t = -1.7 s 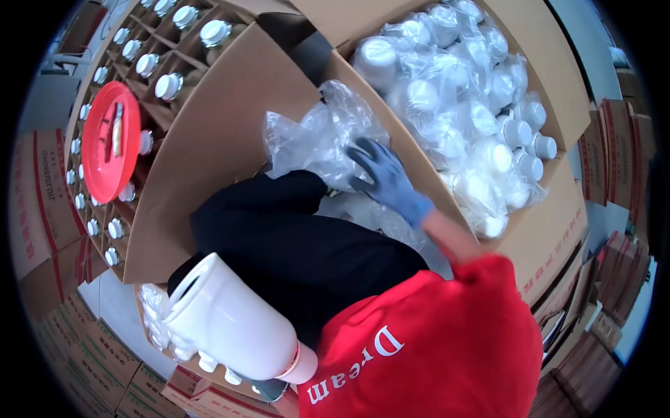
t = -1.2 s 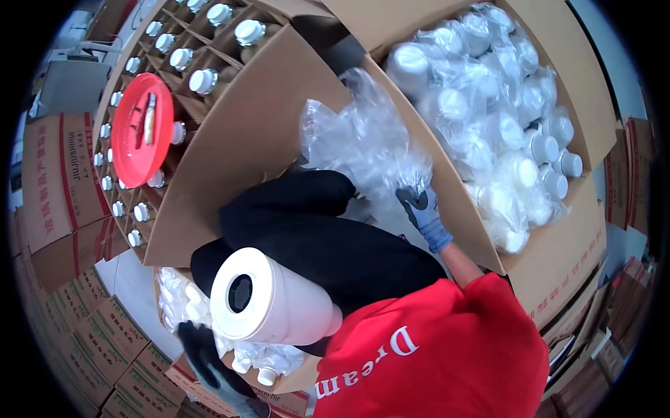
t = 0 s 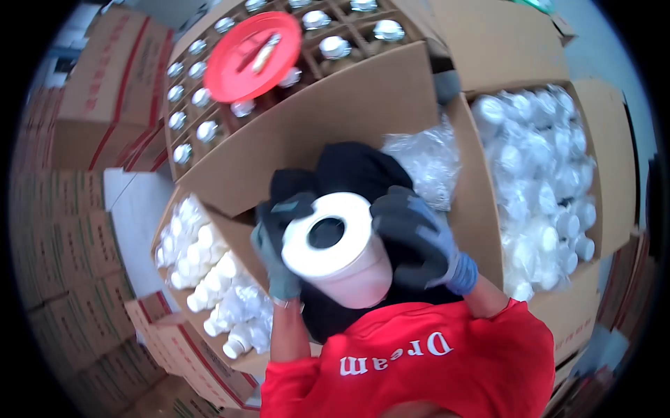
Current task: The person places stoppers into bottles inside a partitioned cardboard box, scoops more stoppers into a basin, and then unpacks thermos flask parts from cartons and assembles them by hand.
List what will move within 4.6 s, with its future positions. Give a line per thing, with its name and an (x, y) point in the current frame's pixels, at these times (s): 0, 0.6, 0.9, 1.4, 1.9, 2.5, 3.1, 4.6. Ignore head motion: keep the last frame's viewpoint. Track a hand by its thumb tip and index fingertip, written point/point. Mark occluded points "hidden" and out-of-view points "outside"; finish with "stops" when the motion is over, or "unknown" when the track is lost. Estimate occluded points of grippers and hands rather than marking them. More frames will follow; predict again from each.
white thermos shell: (340, 256) (345, 272) (303, 300) (316, 297) (315, 288) (298, 296) (296, 275) (312, 298)
white thermos base ring: (327, 234) (345, 199) (336, 231) (344, 230) (333, 216) (331, 198) (303, 132) (197, 132)
white thermos cup lid: hidden (349, 344) (337, 343) (316, 341) (324, 338) (306, 343) (309, 337) (384, 322)
silver glass thermos liner: (387, 37) (387, 37) (387, 37) (387, 37) (387, 37) (387, 37) (387, 37) (288, 238)
left hand: (277, 215)/(291, 206) (241, 268)/(251, 244) (262, 258)/(282, 219) (260, 267)/(269, 235) (285, 238)/(292, 214) (301, 254)/(280, 201) (293, 198)/(252, 142) (255, 279)/(230, 232)
right hand: (389, 264)/(380, 222) (388, 195)/(379, 182) (322, 300)/(305, 283) (369, 236)/(352, 219) (323, 253)/(316, 204) (315, 263)/(278, 211) (282, 152)/(270, 126) (399, 313)/(397, 258)

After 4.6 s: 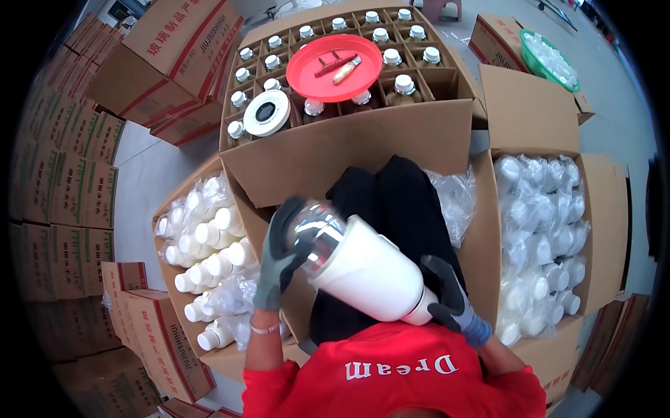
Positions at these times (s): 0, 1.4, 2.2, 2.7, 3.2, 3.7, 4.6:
white thermos shell: (368, 272) (314, 278) (308, 268) (315, 265) (316, 267) (323, 252) (367, 255)
white thermos base ring: (266, 112) (266, 112) (266, 112) (266, 112) (266, 112) (266, 112) (322, 183)
white thermos cup lid: (422, 307) (389, 309) (389, 309) (387, 294) (382, 264) (399, 278) hidden
silver glass thermos liner: (319, 236) (322, 266) (330, 236) (354, 263) hidden hidden (366, 246)
left hand: (314, 246)/(295, 201) (320, 288)/(305, 261) (321, 288)/(308, 266) (311, 280)/(302, 259) (308, 278)/(299, 259) (295, 235)/(294, 223) (302, 215)/(304, 184)
right hand: (427, 308)/(431, 261) (334, 307)/(297, 246) (313, 285)/(304, 212) (399, 300)/(375, 273) (386, 252)/(378, 225) (405, 298)/(404, 256) (403, 175)/(401, 152)

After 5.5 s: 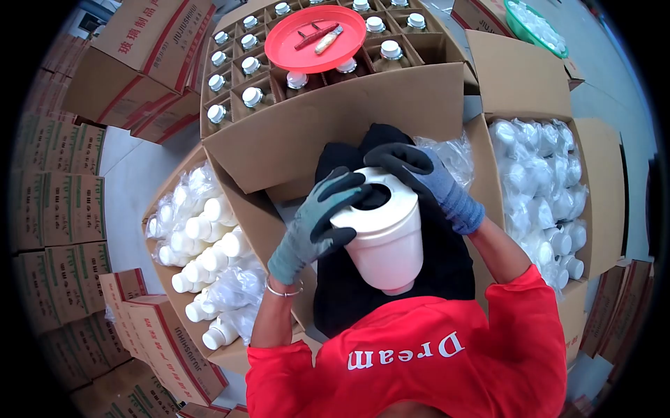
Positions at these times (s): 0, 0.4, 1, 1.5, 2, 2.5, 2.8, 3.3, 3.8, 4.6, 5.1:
white thermos shell: (382, 235) (390, 246) (434, 274) (439, 255) (442, 237) (429, 196) (408, 175) (328, 153) (296, 192) (299, 197) (287, 162)
white thermos base ring: (373, 198) (383, 213) (480, 264) (483, 238) (490, 218) (490, 183) (473, 159) (381, 114) (297, 150) (322, 162) (352, 130)
white thermos cup lid: (398, 286) (385, 292) (370, 298) (367, 289) (364, 277) (315, 217) (291, 207) (288, 234) (287, 251) (241, 232) (195, 211)
red two-pronged wrench: (315, 36) (315, 36) (315, 36) (315, 36) (315, 36) (315, 36) (315, 36) (315, 36) (305, 42) (343, 142) (398, 143)
left hand: (362, 238)/(365, 188) (383, 261)/(362, 192) (407, 253)/(396, 232) (391, 252)/(400, 234) (395, 224)/(403, 206) (411, 224)/(428, 200) (393, 203)/(405, 176) (273, 181)/(283, 158) (271, 199)/(268, 185) (272, 178)/(280, 168) (278, 190)/(279, 174)
right hand: (387, 167)/(374, 160) (393, 201)/(382, 179) (485, 256)/(490, 227) (477, 232)/(475, 190) (466, 217)/(472, 171) (464, 177)/(456, 137) (435, 175)/(445, 114) (360, 116)/(352, 75) (313, 45)/(307, 32) (362, 151)/(316, 146) (353, 119)/(361, 131)

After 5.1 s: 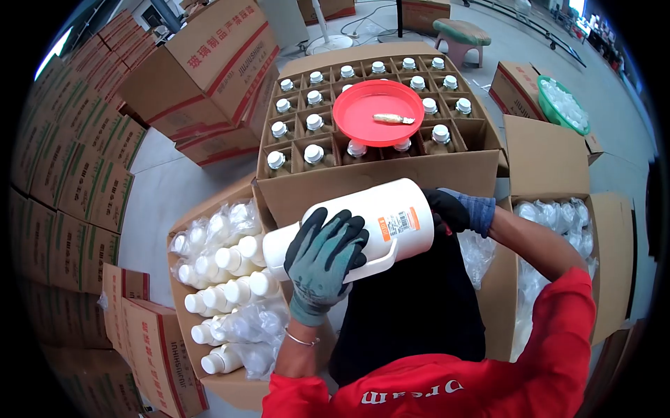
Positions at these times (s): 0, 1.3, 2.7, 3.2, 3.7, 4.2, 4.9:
white thermos shell: (366, 230) (353, 225) (422, 326) (417, 331) (418, 331) (420, 325) (420, 325)
white thermos base ring: (421, 214) (397, 207) (451, 360) (455, 359) (454, 359) hidden hidden
white thermos cup lid: (277, 252) hidden (419, 273) (420, 278) (418, 278) (424, 272) (424, 272)
red two-pronged wrench: (444, 225) (412, 184) (401, 116) stops
clear plastic bag: hidden hidden (593, 300) (584, 302) (601, 275) (536, 132) (424, 214)
left hand: (355, 250)/(359, 238) (301, 224)/(308, 211) (388, 260)/(392, 235) (418, 266)/(415, 252) (413, 250)/(415, 237) (483, 221)/(505, 177) (379, 244)/(384, 235)
right hand: (411, 199)/(417, 210) (402, 197)/(400, 196) (545, 274)/(555, 270) (573, 314)/(576, 319) (591, 276)/(589, 270) (532, 52)/(509, 48) (452, 223)/(454, 210)

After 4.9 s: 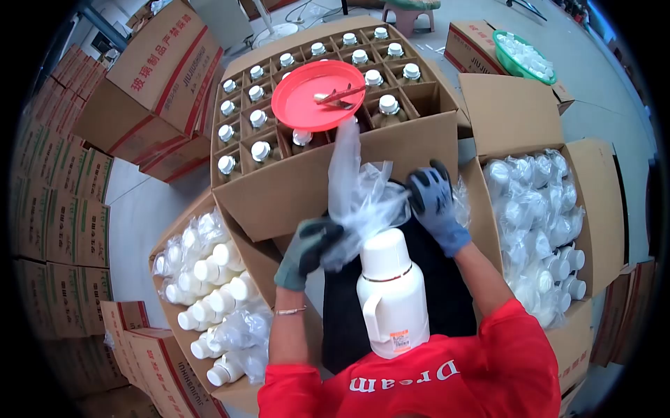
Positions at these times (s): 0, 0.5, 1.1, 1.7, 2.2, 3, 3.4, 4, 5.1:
white thermos shell: (394, 308) (397, 306) (371, 313) (394, 231) (489, 250) hidden hidden hidden hidden
white thermos base ring: hidden hidden hidden (434, 264) (525, 274) hidden hidden hidden hidden
white thermos cup lid: (384, 254) (379, 256) (355, 262) (371, 180) (481, 215) hidden hidden hidden hidden
clear plastic bag: (361, 199) (398, 300) (394, 318) (429, 234) (529, 257) hidden hidden hidden hidden
grey thermos shell: hidden hidden (577, 301) (577, 301) (533, 306) (596, 270) (464, 308) (390, 289) (373, 285)
grey thermos base ring: hidden hidden hidden hidden hidden (612, 237) (406, 261) (390, 248) (357, 220)
grey thermos cup lid: hidden hidden (583, 302) (583, 302) (580, 314) (573, 333) (519, 341) (393, 333) (390, 331)
open carton of bagged thermoses: (534, 230) (534, 230) (530, 243) (530, 217) stops
left hand: (331, 234)/(337, 223) (349, 356)/(354, 346) (345, 320)/(340, 306) (365, 251)/(369, 241) (468, 276)/(474, 267) (544, 257)/(547, 247) (397, 275)/(397, 268) (333, 264)/(346, 248) (350, 255)/(341, 203)
right hand: (411, 197)/(410, 183) (450, 348)/(436, 340) (491, 319)/(504, 313) (509, 299)/(509, 299) (538, 286)/(541, 284) (611, 299)/(615, 286) (447, 275)/(449, 248) (424, 261)/(413, 249) (379, 240)/(368, 178)

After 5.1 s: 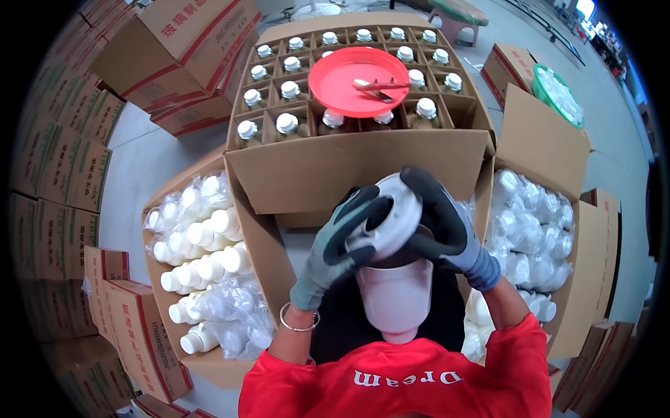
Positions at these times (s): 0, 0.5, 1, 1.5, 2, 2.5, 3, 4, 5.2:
silver glass thermos liner: (425, 115) (425, 115) (425, 115) (425, 115) (427, 112) (429, 109) (425, 152) (387, 289) (397, 280)
grey thermos shell: (395, 287) (389, 273) (407, 272) (374, 223) (402, 284) (393, 282) (393, 282) (346, 291) (395, 289)
grey thermos base ring: (385, 217) (358, 183) (271, 116) stops
grey thermos cup lid: (399, 335) (378, 327) (415, 331) (460, 273) (365, 74) (335, 69) stops
left hand: (379, 253)/(377, 197) (360, 228)/(363, 194) (376, 264)/(397, 226) (295, 198)/(305, 184) (402, 305)/(407, 291) (389, 180)/(393, 166) (385, 190)/(375, 150) (325, 291)/(325, 266) (368, 188)/(352, 168)
right hand: (412, 244)/(412, 179) (354, 191)/(338, 168) (446, 222)/(446, 203) (449, 304)/(486, 250) (368, 76)/(370, 43) (428, 106)/(429, 85) (465, 183)/(493, 149) (407, 349)/(401, 275) (437, 310)/(443, 287)

